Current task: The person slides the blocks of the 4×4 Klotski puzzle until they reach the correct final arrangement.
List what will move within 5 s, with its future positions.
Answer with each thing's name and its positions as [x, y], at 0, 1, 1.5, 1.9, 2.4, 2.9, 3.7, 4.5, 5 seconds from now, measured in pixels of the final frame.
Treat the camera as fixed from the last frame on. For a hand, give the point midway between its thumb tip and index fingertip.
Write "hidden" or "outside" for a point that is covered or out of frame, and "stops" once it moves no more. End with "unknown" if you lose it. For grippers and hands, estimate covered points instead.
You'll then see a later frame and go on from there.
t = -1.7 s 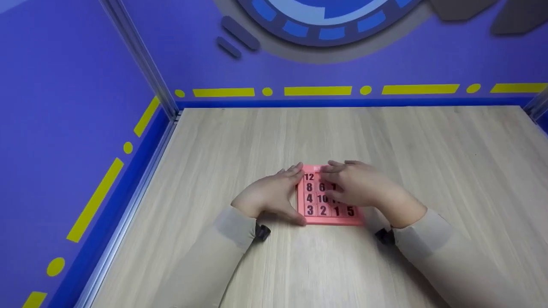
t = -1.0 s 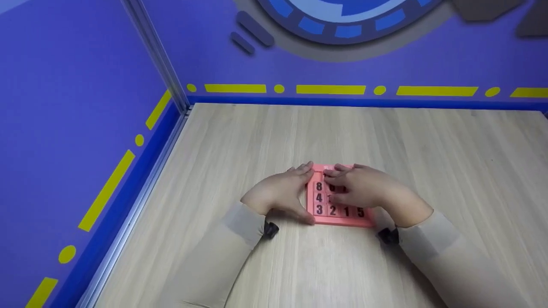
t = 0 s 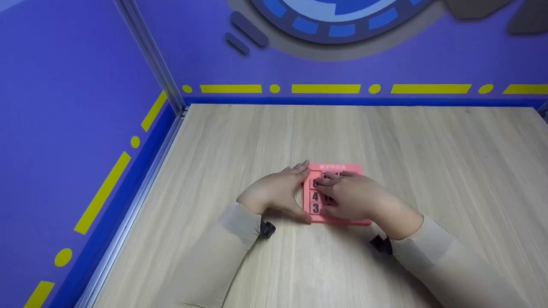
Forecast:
pink number tile 4: [315, 197] [316, 197] [316, 196] [315, 191] [316, 186] stops
pink number tile 3: [315, 208] [315, 208] [315, 208] [315, 208] [315, 208] [315, 207] [316, 202] [315, 197] [315, 197]
right hand: [322, 200] [322, 213] [326, 222] [326, 216] [327, 210] [323, 228] [327, 225] [337, 225] [339, 233]

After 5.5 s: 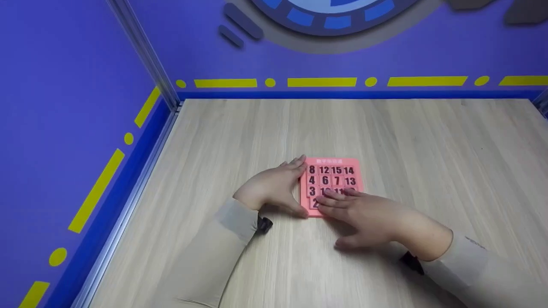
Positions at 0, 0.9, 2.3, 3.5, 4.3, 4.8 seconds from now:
pink number tile 1: hidden [339, 204] [326, 204] stops
pink number tile 5: hidden hidden hidden [353, 205] [340, 204] [340, 204]
right hand: [329, 227] [346, 228] [335, 228] [365, 229] [351, 229] [359, 205]

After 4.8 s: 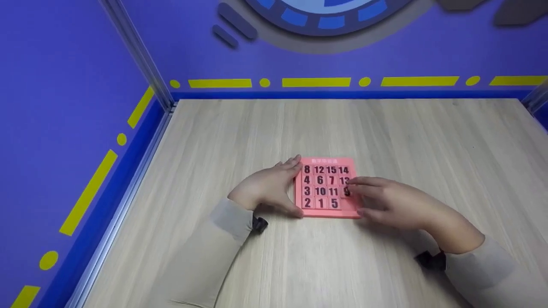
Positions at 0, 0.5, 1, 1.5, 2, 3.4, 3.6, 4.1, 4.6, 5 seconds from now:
pink number tile 9: [347, 192] [347, 192] [347, 193] [349, 200] stops
pink number tile 13: [345, 181] [345, 181] [345, 181] [345, 181] [345, 181] [347, 189] stops
right hand: [354, 204] [356, 208] [357, 211] [357, 216] [357, 218] [352, 206] [352, 208] [353, 210] [350, 184] [349, 185]

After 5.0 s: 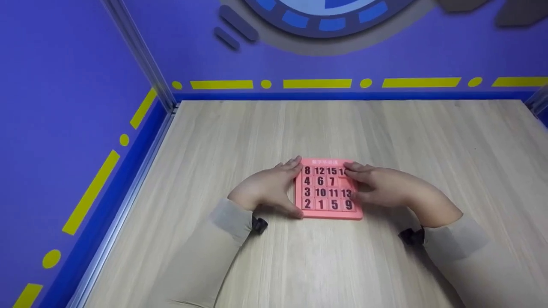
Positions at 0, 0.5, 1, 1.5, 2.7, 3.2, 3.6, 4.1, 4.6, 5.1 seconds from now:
pink number tile 12: [319, 171] [319, 171] [319, 171] [319, 171] [319, 171] [320, 170] [324, 170] [330, 171] stops
pink number tile 15: [331, 171] [331, 171] [331, 171] [333, 171] [343, 171] hidden hidden hidden hidden hidden
right hand: [349, 186] [351, 192] [347, 188] [333, 185] [341, 181] [320, 182] [325, 184] [330, 182] [323, 182] [315, 189]

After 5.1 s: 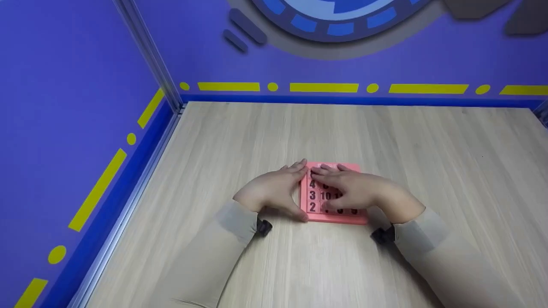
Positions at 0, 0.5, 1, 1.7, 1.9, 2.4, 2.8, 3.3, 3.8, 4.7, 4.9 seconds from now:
pink number tile 8: [313, 174] [325, 173] stops

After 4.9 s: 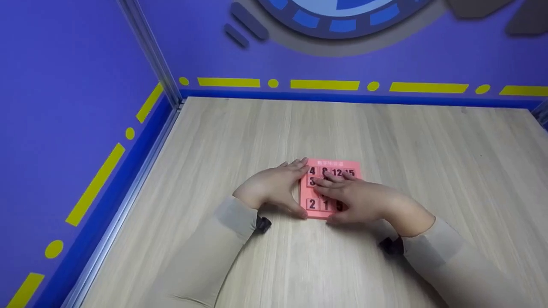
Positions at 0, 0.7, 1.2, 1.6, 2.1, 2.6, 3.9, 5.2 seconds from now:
pink number tile 2: [312, 204] [312, 204] [312, 201] [312, 202] [312, 194] stops
pink number tile 1: [325, 205] hidden hidden hidden hidden hidden [318, 205] [312, 205]
right hand: [324, 205] [324, 219] [325, 219] [323, 227] [324, 220] [326, 217] [328, 228] [347, 226]

